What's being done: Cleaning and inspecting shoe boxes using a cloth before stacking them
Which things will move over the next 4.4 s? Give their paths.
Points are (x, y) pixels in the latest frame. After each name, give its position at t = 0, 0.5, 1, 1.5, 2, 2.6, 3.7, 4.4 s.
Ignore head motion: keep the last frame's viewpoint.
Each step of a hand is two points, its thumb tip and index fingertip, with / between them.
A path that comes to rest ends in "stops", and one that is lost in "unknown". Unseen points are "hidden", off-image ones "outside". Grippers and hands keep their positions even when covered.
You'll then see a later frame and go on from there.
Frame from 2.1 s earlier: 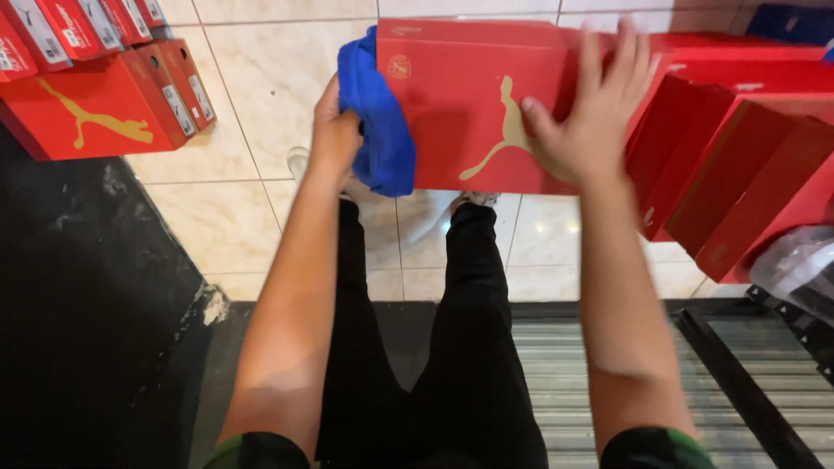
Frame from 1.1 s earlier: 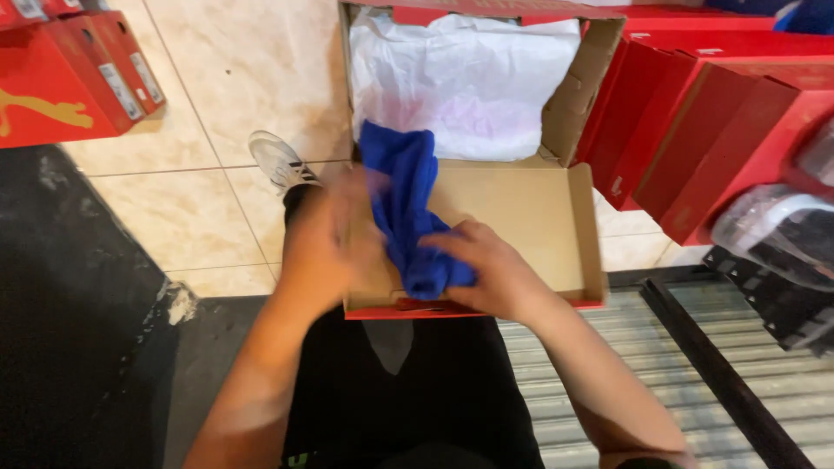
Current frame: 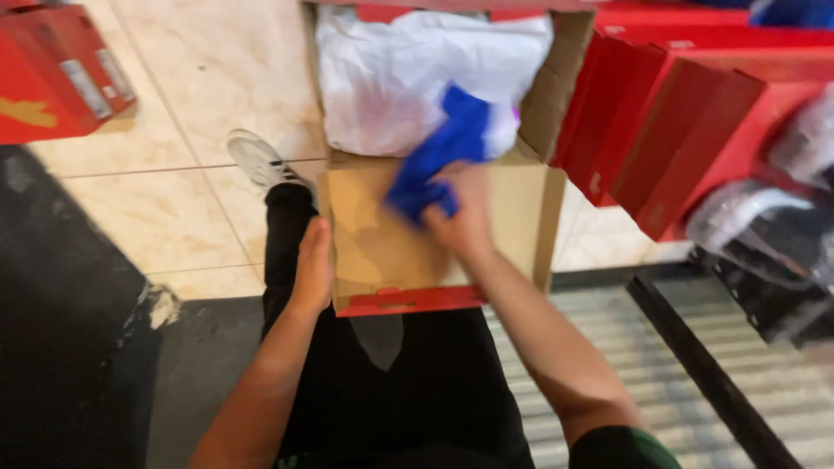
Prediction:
blue cloth: (440, 156) (541, 343) (530, 153) (329, 226) (139, 176) (36, 155) (493, 40) outside
red Puma shoe box: (443, 150) (480, 82) (470, 65) (216, 140) (20, 114) outside (27, 98) (27, 98)
red Puma shoe box: hidden hidden hidden (485, 63) (485, 63) (485, 63) (450, 52) (448, 51)
left hand: (327, 216)/(327, 210) (328, 162)/(340, 174) (338, 67)/(348, 42) (98, 151)/(92, 126) outside outside (349, 53)/(328, 21) (358, 59)/(329, 40)
right hand: (434, 213)/(434, 188) (555, 290)/(534, 301) (550, 103)/(555, 82) (325, 176)/(355, 136) (133, 135)/(147, 113) (23, 111)/(59, 76) (460, 73)/(490, 37) outside

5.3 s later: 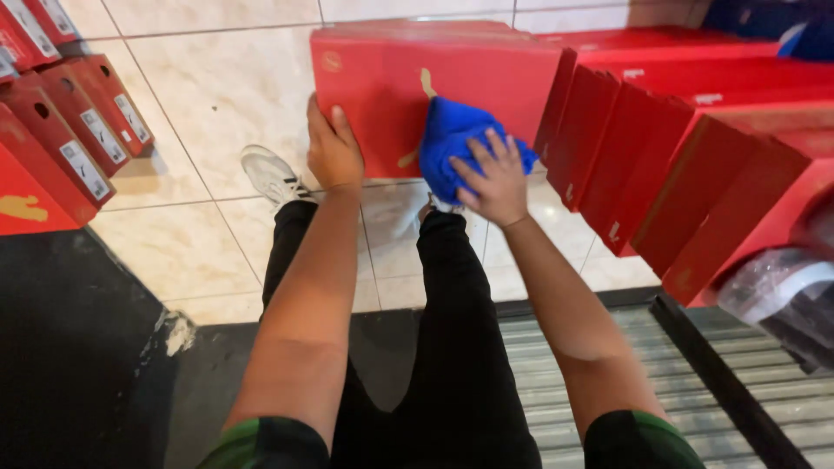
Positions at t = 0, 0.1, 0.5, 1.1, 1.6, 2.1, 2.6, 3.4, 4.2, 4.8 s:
blue cloth: (463, 146) (497, 124) (544, 150) (364, 256) (678, 227) (440, 162) (414, 188) (521, 151) (310, 237) (56, 256)
red Puma shoe box: (437, 104) (431, 107) (428, 108) (449, 100) (443, 110) (449, 139) (455, 151) (464, 93) (252, 145) (71, 179)
left hand: (337, 110)/(314, 96) (335, 108)/(312, 94) (332, 109)/(309, 94) (347, 113)/(321, 75) (315, 209)/(307, 175) (344, 230)/(331, 204) (333, 228)/(328, 207) (353, 101)/(338, 119) (49, 196)/(95, 188) outside
right hand: (461, 179)/(458, 148) (492, 160)/(495, 131) (553, 132)/(541, 91) (369, 234)/(362, 235) (569, 190)/(571, 184) (418, 211)/(419, 194) (418, 226)/(411, 208) (541, 117)/(562, 109) (299, 179)/(322, 157) (24, 204)/(59, 175)

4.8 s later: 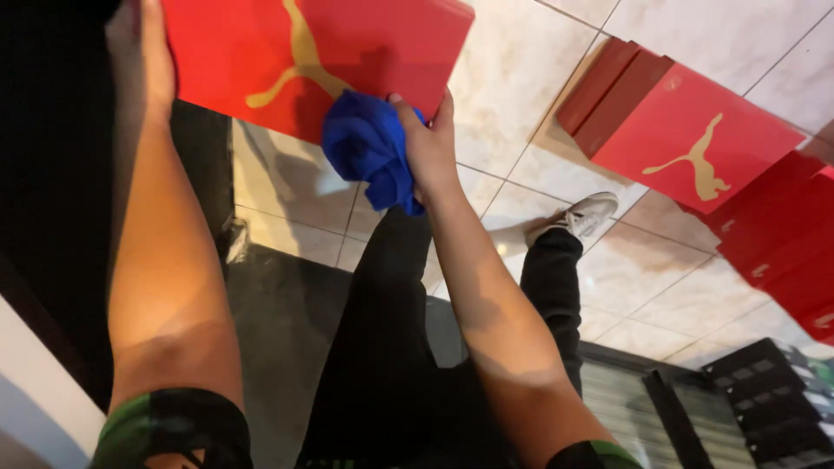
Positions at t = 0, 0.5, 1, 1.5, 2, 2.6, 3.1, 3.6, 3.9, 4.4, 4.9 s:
blue cloth: (371, 149) (336, 125) (594, 181) (690, 163) (658, 125) (633, 56) (760, 139) (681, 198) (538, 162) (573, 139) (621, 89)
red Puma shoe box: (313, 63) (254, 40) (240, 65) stops
red Puma shoe box: (697, 141) (697, 141) (697, 141) (683, 132) (683, 131) (692, 129) (687, 129) (680, 134) (700, 139) (703, 132) (692, 123)
left hand: outside/(174, 5) (343, 114)/(322, 79) (568, 145)/(567, 123) (611, 104)/(596, 82) (604, 108)/(593, 87) (613, 110)/(592, 91) (614, 108)/(595, 89) (610, 109)/(590, 89) (623, 114)/(611, 91) (572, 120)/(566, 96) (644, 75)/(639, 66)
right hand: (397, 91)/(418, 75) (369, 62)/(389, 49) (604, 191)/(640, 174) (666, 178)/(681, 157) (643, 137)/(661, 117) (647, 32)/(652, 31) (801, 135)/(792, 130) (675, 181)/(668, 166) (564, 157)/(557, 145) (657, 141)/(708, 116) (669, 129)/(762, 99)

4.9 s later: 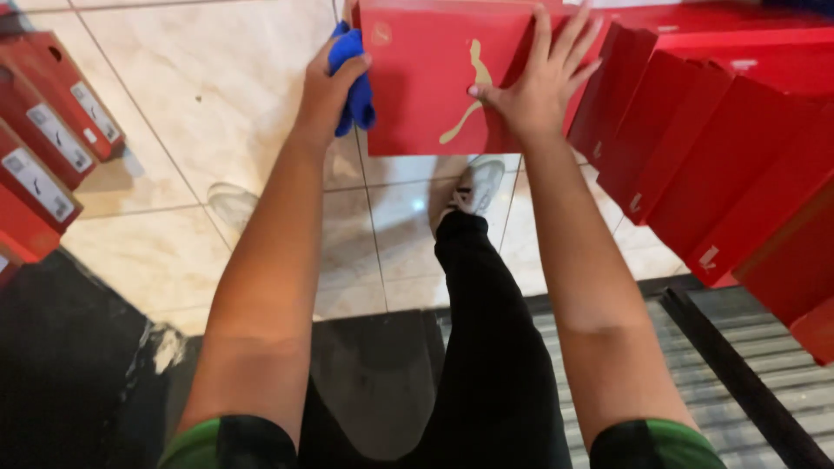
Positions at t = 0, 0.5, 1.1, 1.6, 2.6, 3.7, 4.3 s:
blue cloth: (352, 81) (346, 159) (457, 192) (454, 198) (292, 186) outside outside
red Puma shoe box: (463, 78) (485, 90) (481, 145) (483, 149) (487, 100) (131, 285) outside
left hand: (363, 54)/(360, 42) (348, 153)/(344, 118) (502, 241)/(521, 213) (479, 248)/(486, 225) (300, 195)/(292, 168) outside outside
right hand: (467, 84)/(544, 1) (500, 178)/(539, 131) (493, 278)/(496, 275) (504, 276)/(505, 282) (539, 105)/(602, 67) (362, 273)/(389, 190) outside/(63, 250)

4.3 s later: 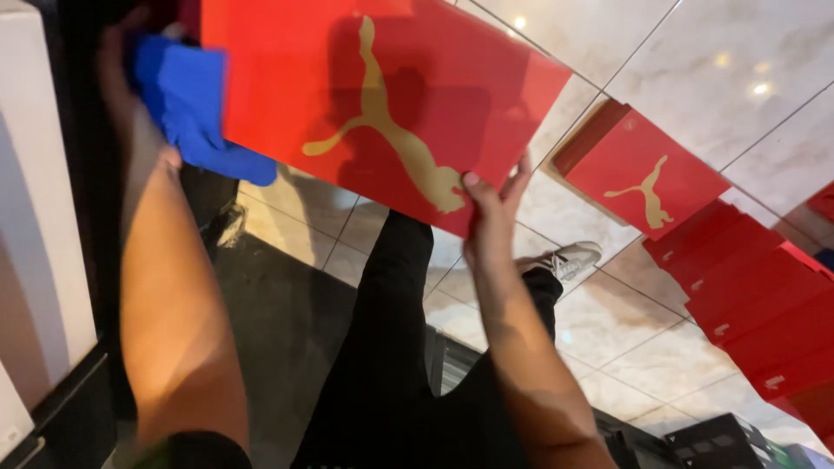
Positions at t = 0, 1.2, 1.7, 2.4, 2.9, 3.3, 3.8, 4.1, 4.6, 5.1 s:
blue cloth: (193, 111) (321, 182) (654, 212) (657, 158) (651, 168) (669, 175) (663, 200) (624, 216) (576, 207) (598, 147)
red Puma shoe box: (384, 104) (248, 67) hidden hidden hidden hidden hidden hidden hidden hidden
left hand: (113, 59)/(154, 31) (276, 171)/(292, 149) (595, 193)/(593, 178) (619, 146)/(623, 126) (612, 142)/(614, 126) (607, 140)/(614, 121) (608, 138)/(613, 119) (609, 137)/(615, 118) (609, 141)/(611, 117) (581, 145)/(586, 133)
right hand: (468, 177)/(516, 143) (418, 189)/(438, 133) (628, 229)/(651, 210) (650, 130)/(656, 127) (630, 188)/(659, 164) (643, 173)/(678, 154) (678, 195)/(687, 186) (615, 209)/(607, 210) (573, 217)/(569, 217) (649, 178)/(668, 157)

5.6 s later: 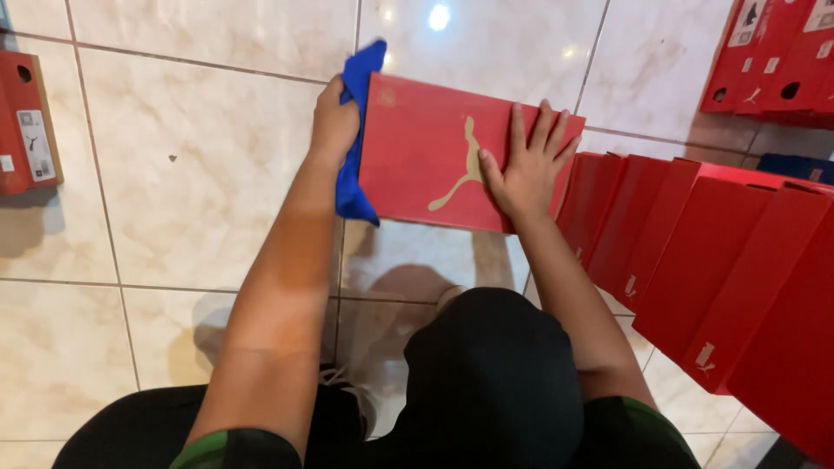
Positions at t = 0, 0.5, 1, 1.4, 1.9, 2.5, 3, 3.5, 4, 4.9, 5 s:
blue cloth: (356, 137) (358, 127) (348, 144) (479, 166) (502, 187) (455, 222) (605, 277) (557, 137) (534, 145) outside outside
red Puma shoe box: (467, 154) (468, 141) (474, 158) (470, 148) (464, 141) (458, 133) (469, 121) (470, 68) (458, 88) outside hidden
left hand: (360, 94)/(365, 80) (381, 85)/(360, 62) (382, 107)/(384, 82) (490, 213)/(498, 150) (447, 151)/(452, 131) (354, 191)/(361, 190) (333, 153)/(396, 169) (382, 77)/(362, 34) (366, 89)/(366, 73) unknown
right hand: (481, 148)/(518, 103) (492, 128)/(514, 81) (521, 256)/(548, 224) (514, 284)/(518, 269) (492, 194)/(543, 135) (464, 242)/(461, 221) (447, 230)/(443, 207) (603, 99)/(599, 101) (556, 92)/(529, 108) outside/(523, 468) outside

